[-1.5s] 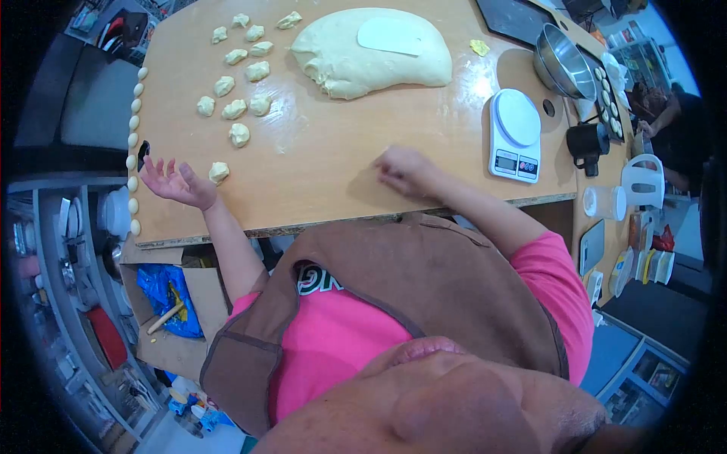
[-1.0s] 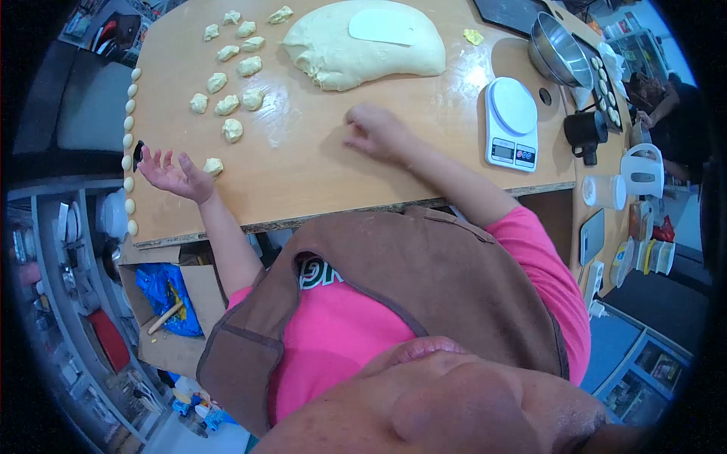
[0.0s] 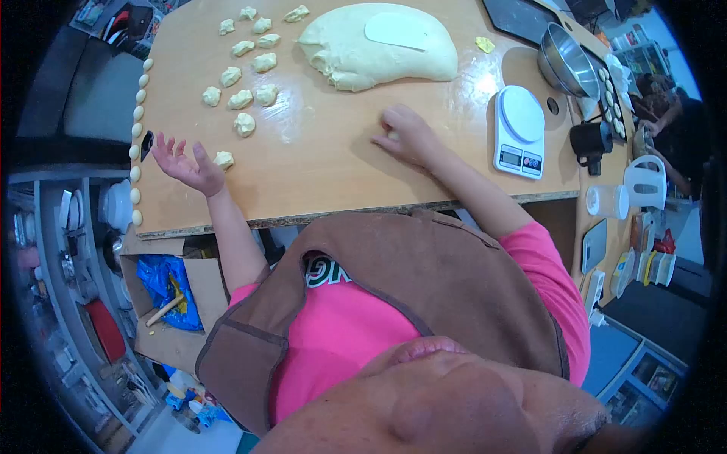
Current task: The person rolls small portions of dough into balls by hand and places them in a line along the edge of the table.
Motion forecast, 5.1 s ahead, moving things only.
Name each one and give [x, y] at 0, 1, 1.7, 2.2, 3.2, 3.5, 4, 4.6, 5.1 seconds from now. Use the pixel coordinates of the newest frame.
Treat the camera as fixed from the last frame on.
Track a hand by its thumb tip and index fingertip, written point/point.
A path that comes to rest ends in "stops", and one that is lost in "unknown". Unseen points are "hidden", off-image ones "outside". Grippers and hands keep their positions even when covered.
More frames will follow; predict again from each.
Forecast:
small dough ball: hidden [409, 153] [400, 165] [383, 161] [355, 140] [358, 137] [351, 139] [218, 61] [149, 45]
left hand: [196, 141]/[154, 146] [197, 140]/[154, 146] [212, 137]/[163, 142] [354, 144]/[385, 133] [360, 155]/[349, 118] [343, 138]/[359, 109] [342, 144]/[347, 114] [207, 58]/[209, 52] [150, 41]/[145, 36]
right hand: [375, 141]/[388, 127] [400, 165]/[410, 143] [390, 186]/[399, 157] [385, 185]/[402, 161] [377, 142]/[377, 137] [380, 144]/[374, 139] [371, 139]/[373, 130] [387, 144]/[390, 118] [389, 153]/[395, 132]

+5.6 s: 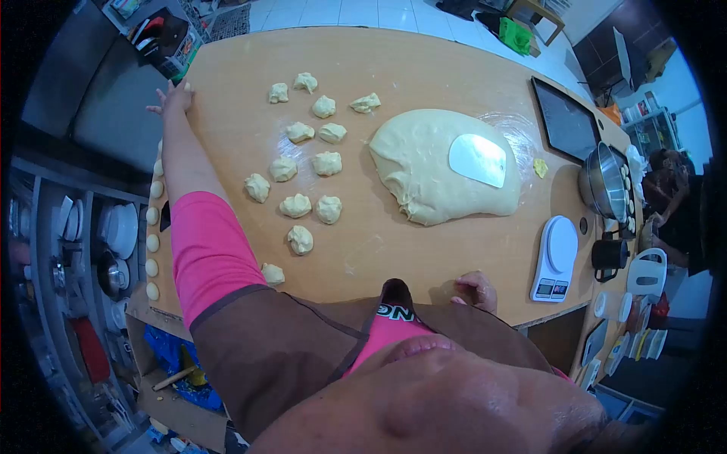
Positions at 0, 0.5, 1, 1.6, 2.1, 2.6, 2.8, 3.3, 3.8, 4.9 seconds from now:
small dough ball: [257, 187] [257, 187] [249, 178] [457, 297] [459, 294] [461, 291] [417, 294] [461, 292] hidden hidden
left hand: [191, 88]/[181, 76] [219, 141]/[218, 118] [253, 178]/[246, 165] [331, 365]/[269, 256] [204, 313]/[166, 310] [201, 306]/[164, 304] [204, 309]/[166, 305] [198, 307]/[163, 303] [205, 308]/[168, 303] [207, 309]/[170, 298]
right hand: [448, 295]/[458, 279] [447, 299]/[455, 282] [457, 300]/[461, 286] [447, 279]/[440, 254] [432, 337]/[422, 319] [456, 299]/[456, 284] [425, 310]/[430, 297] [459, 301]/[461, 292] [430, 280]/[431, 269] [428, 304]/[433, 290]

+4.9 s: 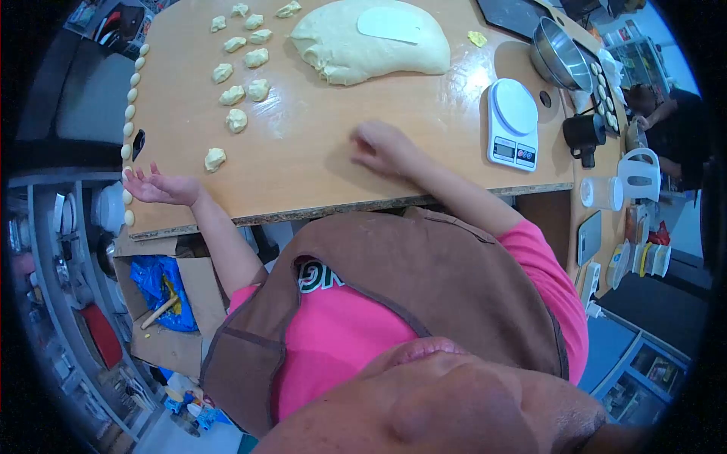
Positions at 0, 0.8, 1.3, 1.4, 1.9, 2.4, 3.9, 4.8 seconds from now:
small dough ball: hidden hidden hidden hidden [402, 147] hidden [416, 173] [372, 145]
left hand: [148, 172]/[125, 178] [149, 172]/[127, 177] [156, 162]/[131, 168] [153, 166]/[130, 171] [152, 164]/[131, 168] [157, 158]/[132, 163] [213, 135]/[184, 124] [360, 146]/[372, 119]
right hand: [356, 154]/[358, 138] [380, 159]/[387, 144] [369, 126]/[381, 115] [362, 155]/[371, 138] [387, 153]/[396, 137] [376, 138]/[388, 123] [413, 182]/[424, 156] [396, 147]/[390, 140]

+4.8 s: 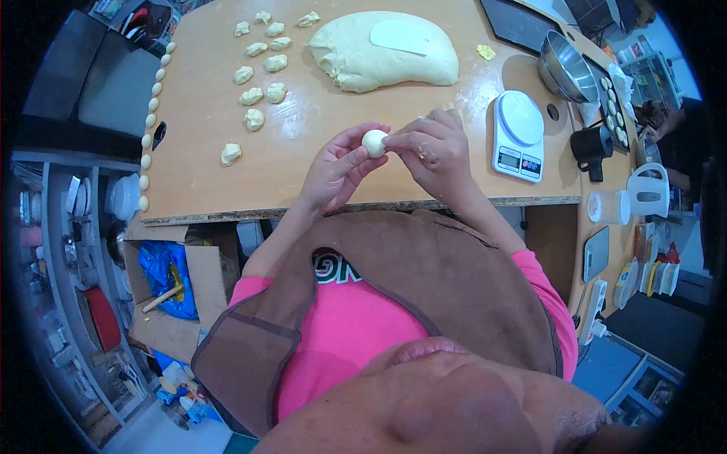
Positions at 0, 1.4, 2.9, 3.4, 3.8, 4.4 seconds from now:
small dough ball: [374, 143] [170, 27] [177, 34] stops
left hand: [363, 143]/[376, 120] [173, 23]/[164, 18] [177, 29]/[169, 34] [247, 28]/[241, 12] [223, 18]/[225, 9] [241, 31]/[237, 25]
right hand: [396, 145]/[391, 138] [382, 158]/[387, 131] [378, 156]/[387, 140] [374, 155]/[378, 137] [383, 145]/[383, 131] [386, 141]/[384, 131]

